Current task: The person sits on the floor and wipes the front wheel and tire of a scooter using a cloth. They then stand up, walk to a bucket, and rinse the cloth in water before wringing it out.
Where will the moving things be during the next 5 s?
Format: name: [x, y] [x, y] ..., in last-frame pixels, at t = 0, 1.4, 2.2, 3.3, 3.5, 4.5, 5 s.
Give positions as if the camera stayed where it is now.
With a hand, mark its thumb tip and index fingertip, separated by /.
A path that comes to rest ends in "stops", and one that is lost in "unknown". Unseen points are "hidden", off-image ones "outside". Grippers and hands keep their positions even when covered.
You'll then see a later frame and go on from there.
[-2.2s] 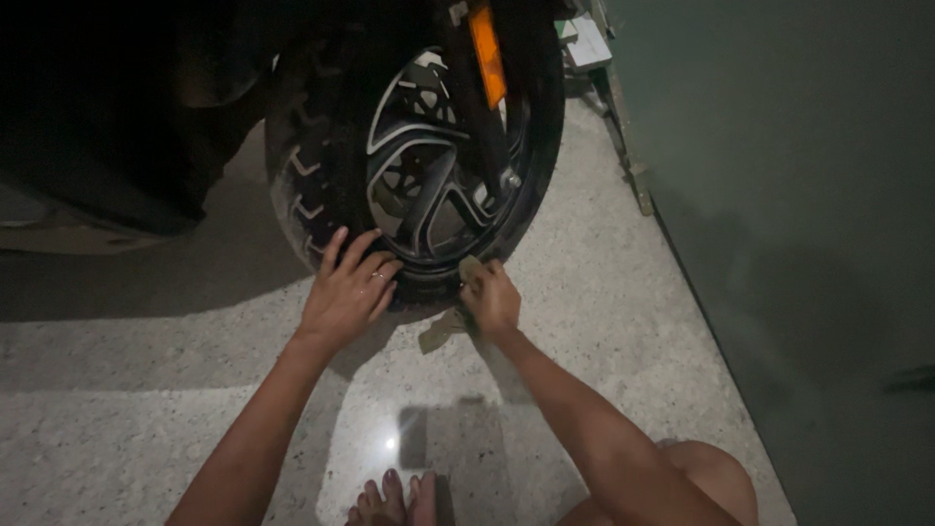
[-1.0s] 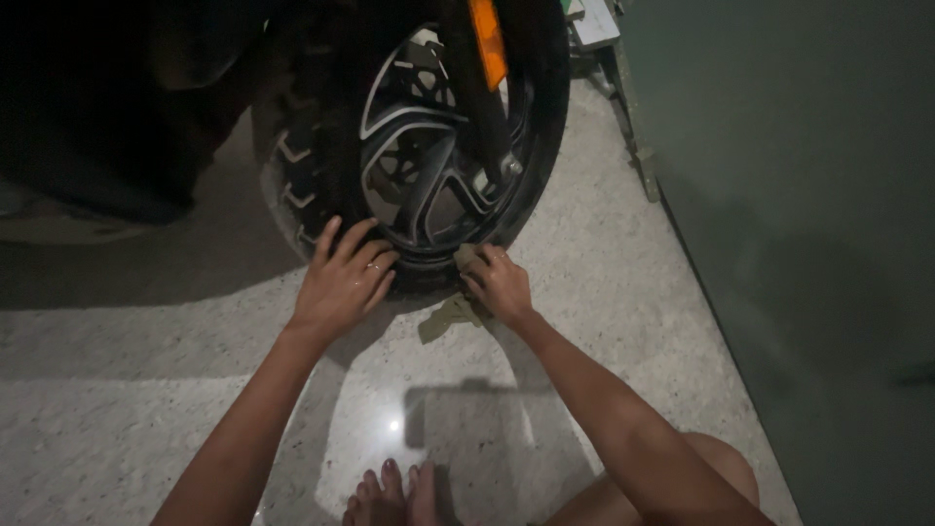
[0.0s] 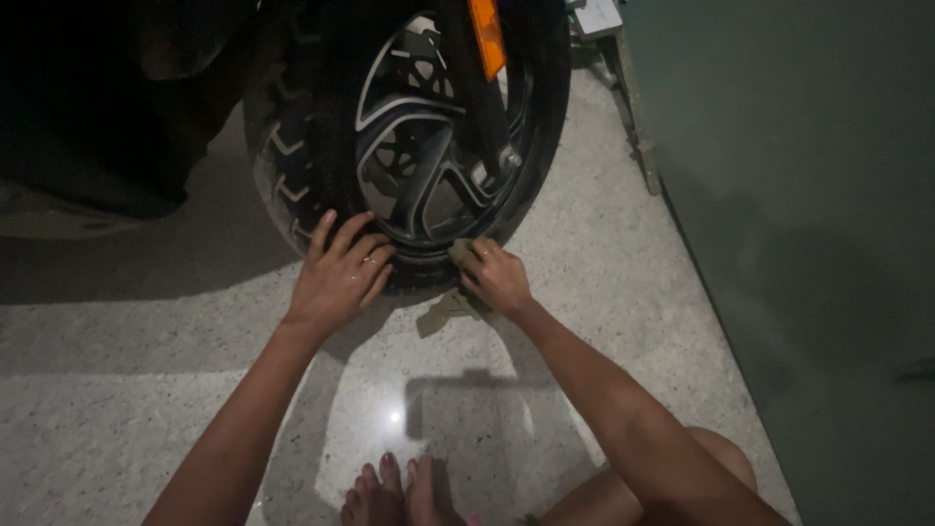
right hand: [464, 275]/[462, 256] [468, 280]/[451, 248] [465, 278]/[458, 255] [464, 272]/[468, 258] [464, 275]/[467, 260] [479, 264]/[484, 254] [471, 264]/[478, 260]

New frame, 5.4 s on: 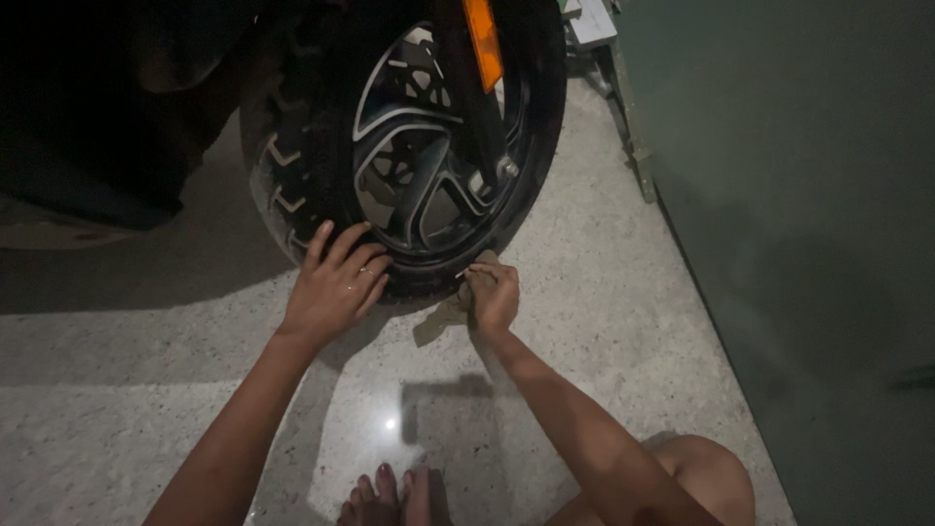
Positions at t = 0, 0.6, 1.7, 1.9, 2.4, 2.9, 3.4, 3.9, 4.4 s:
olive green cloth: [457, 302] [459, 303] [457, 305] [457, 305] [468, 299] [449, 295] [448, 307] [458, 302] [443, 264]
right hand: [467, 273]/[474, 271] [467, 273]/[472, 270] [467, 274]/[473, 269] [468, 274]/[471, 271] [497, 248]/[513, 223] [461, 249]/[456, 226] [455, 247]/[449, 220] [449, 240]/[446, 222] [457, 218]/[453, 182]

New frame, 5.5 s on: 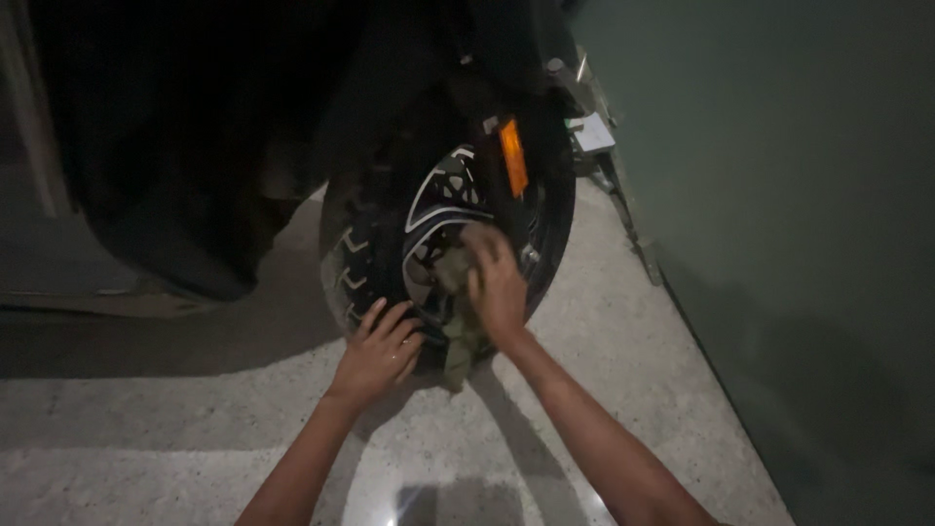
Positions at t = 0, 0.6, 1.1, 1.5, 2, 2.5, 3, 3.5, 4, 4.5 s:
olive green cloth: [462, 310] [458, 317] [440, 324] [444, 335] [471, 329] [455, 336] [443, 322] [444, 321] [447, 302] [451, 292]
right hand: [468, 280]/[462, 245] [458, 299]/[441, 266] [432, 340]/[425, 298] [438, 345]/[430, 318] [484, 305]/[477, 267] [458, 328]/[444, 303] [449, 338]/[428, 308] [444, 327]/[426, 299] [461, 246]/[465, 216] [450, 234]/[456, 205]

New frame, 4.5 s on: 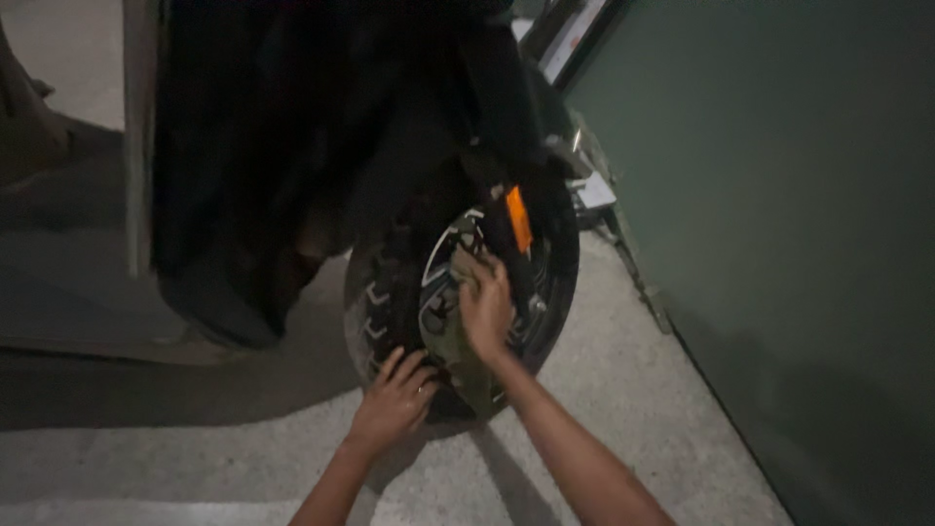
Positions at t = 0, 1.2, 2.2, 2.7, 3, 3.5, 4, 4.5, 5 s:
olive green cloth: [466, 339] [460, 349] [439, 312] [381, 331] [385, 317] [387, 357] [454, 418] [477, 433] [495, 417]
left hand: [424, 403]/[431, 384] [424, 412]/[436, 391] [333, 355]/[318, 321] [316, 371]/[297, 331] [323, 358]/[309, 327] [328, 361]/[315, 329] [331, 371]/[321, 335] [464, 413]/[464, 390] [466, 389]/[464, 395]
right hand: [465, 285]/[470, 259] [443, 298]/[430, 281] [384, 270]/[382, 248] [371, 342]/[366, 314] [358, 307]/[355, 288] [384, 363]/[376, 346] [431, 450]/[411, 436] [518, 389]/[495, 374] [575, 410]/[570, 398]

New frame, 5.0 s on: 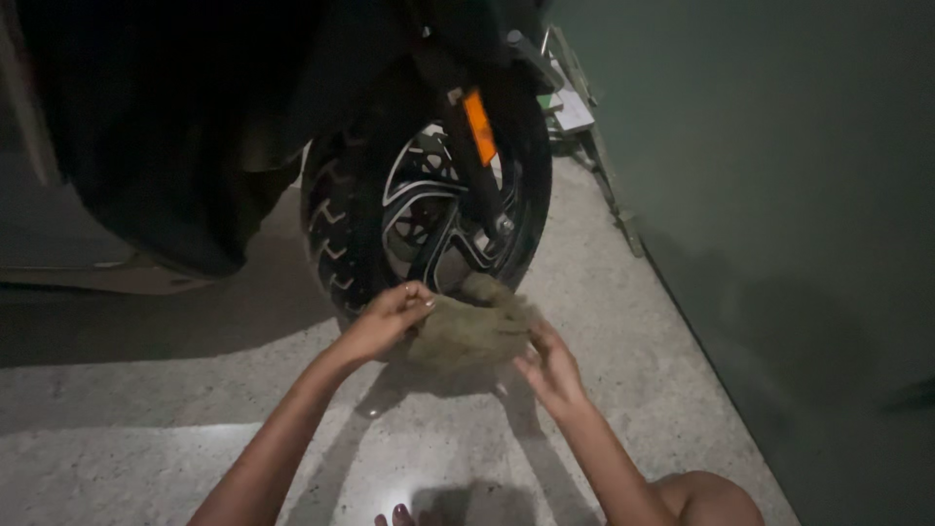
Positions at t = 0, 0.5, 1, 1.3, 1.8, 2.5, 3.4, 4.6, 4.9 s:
olive green cloth: [462, 333] [405, 350] [396, 307] [394, 319] [414, 302] [385, 308] [380, 305] [390, 308] [390, 298]
left hand: [431, 306]/[429, 313] [411, 284]/[412, 286] [289, 236]/[299, 242] [289, 244]/[302, 247] [286, 249]/[300, 254] [299, 249]/[312, 253] [295, 253]/[308, 258] [311, 242]/[322, 246] [292, 248]/[304, 253]
right hand: [539, 324]/[537, 315] [430, 340]/[429, 314] [349, 246]/[344, 218] [346, 270]/[334, 229] [379, 231]/[374, 199] [330, 226]/[328, 215] [344, 218]/[329, 208] [318, 219]/[319, 207] [347, 206]/[340, 201]

